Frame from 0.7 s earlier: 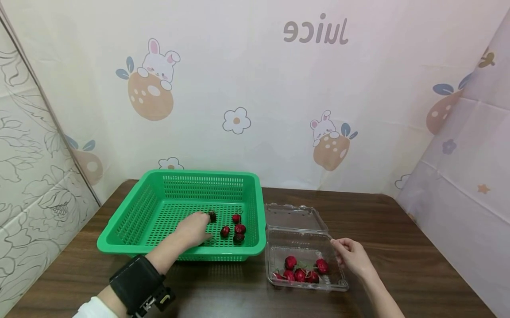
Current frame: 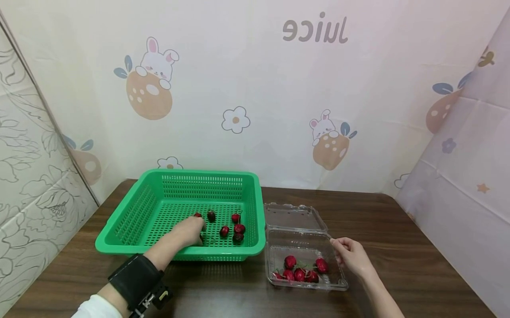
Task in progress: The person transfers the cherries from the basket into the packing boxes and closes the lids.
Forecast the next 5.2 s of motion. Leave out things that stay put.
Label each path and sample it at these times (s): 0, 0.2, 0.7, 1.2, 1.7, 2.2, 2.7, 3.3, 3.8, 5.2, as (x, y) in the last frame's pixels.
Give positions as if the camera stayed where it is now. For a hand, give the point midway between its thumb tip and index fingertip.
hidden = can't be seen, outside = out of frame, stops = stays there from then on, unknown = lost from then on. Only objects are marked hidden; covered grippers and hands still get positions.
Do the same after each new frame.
pair of red cherries: hidden hidden hidden (201, 234) (203, 236) (211, 223) (221, 218) (239, 222) (257, 230) (285, 248)
left hand: (210, 241) (211, 242) (208, 244) (207, 240) (207, 230) (218, 221) (228, 215) (246, 220) (264, 229) (294, 244)

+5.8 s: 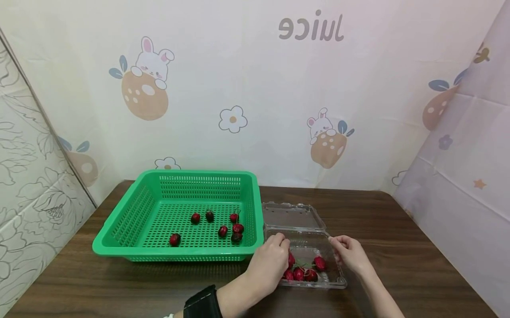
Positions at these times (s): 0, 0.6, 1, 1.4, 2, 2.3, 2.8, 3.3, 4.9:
pair of red cherries: (288, 254) hidden hidden hidden hidden hidden hidden hidden (281, 263)
left hand: (296, 254) (291, 262) (292, 265) (293, 267) (294, 267) (295, 267) (299, 264) (297, 254) (200, 231)

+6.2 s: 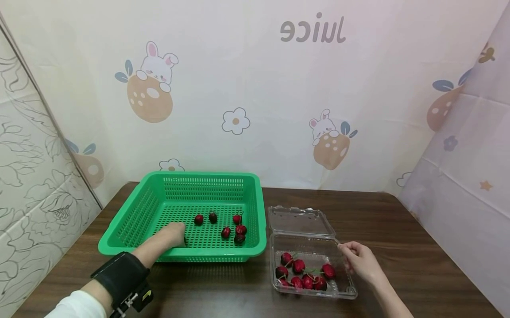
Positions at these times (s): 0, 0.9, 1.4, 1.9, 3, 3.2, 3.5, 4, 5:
pair of red cherries: hidden hidden (187, 235) (193, 228) (216, 218) (223, 219) (235, 220) (262, 224) (307, 248)

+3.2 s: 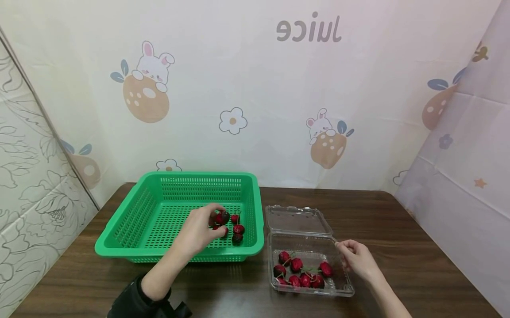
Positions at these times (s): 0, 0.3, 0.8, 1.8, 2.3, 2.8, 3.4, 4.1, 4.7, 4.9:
pair of red cherries: (221, 218) (232, 219) (259, 224) (304, 246) (312, 249) (318, 249) (319, 252) hidden hidden hidden
left hand: (232, 222) (245, 223) (272, 228) (315, 252) (321, 254) (325, 254) (323, 260) (324, 264) (329, 257) (328, 250)

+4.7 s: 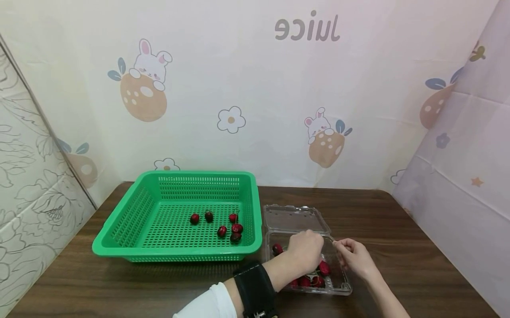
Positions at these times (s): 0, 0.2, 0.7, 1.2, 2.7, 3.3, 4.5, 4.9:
left hand: (327, 256) (326, 249) (310, 229) (285, 211) (250, 213) (250, 218) (247, 210) (247, 209)

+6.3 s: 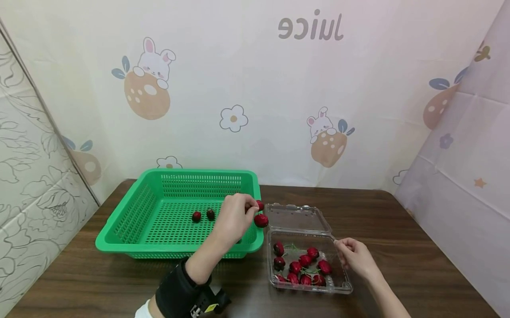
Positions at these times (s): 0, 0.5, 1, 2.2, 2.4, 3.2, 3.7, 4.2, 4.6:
pair of red cherries: (261, 214) (281, 222) (295, 233) (312, 248) (314, 252) stops
left hand: (266, 210) (286, 221) (302, 232) (319, 247) (321, 250) (316, 255) (314, 256) (312, 247) (308, 240)

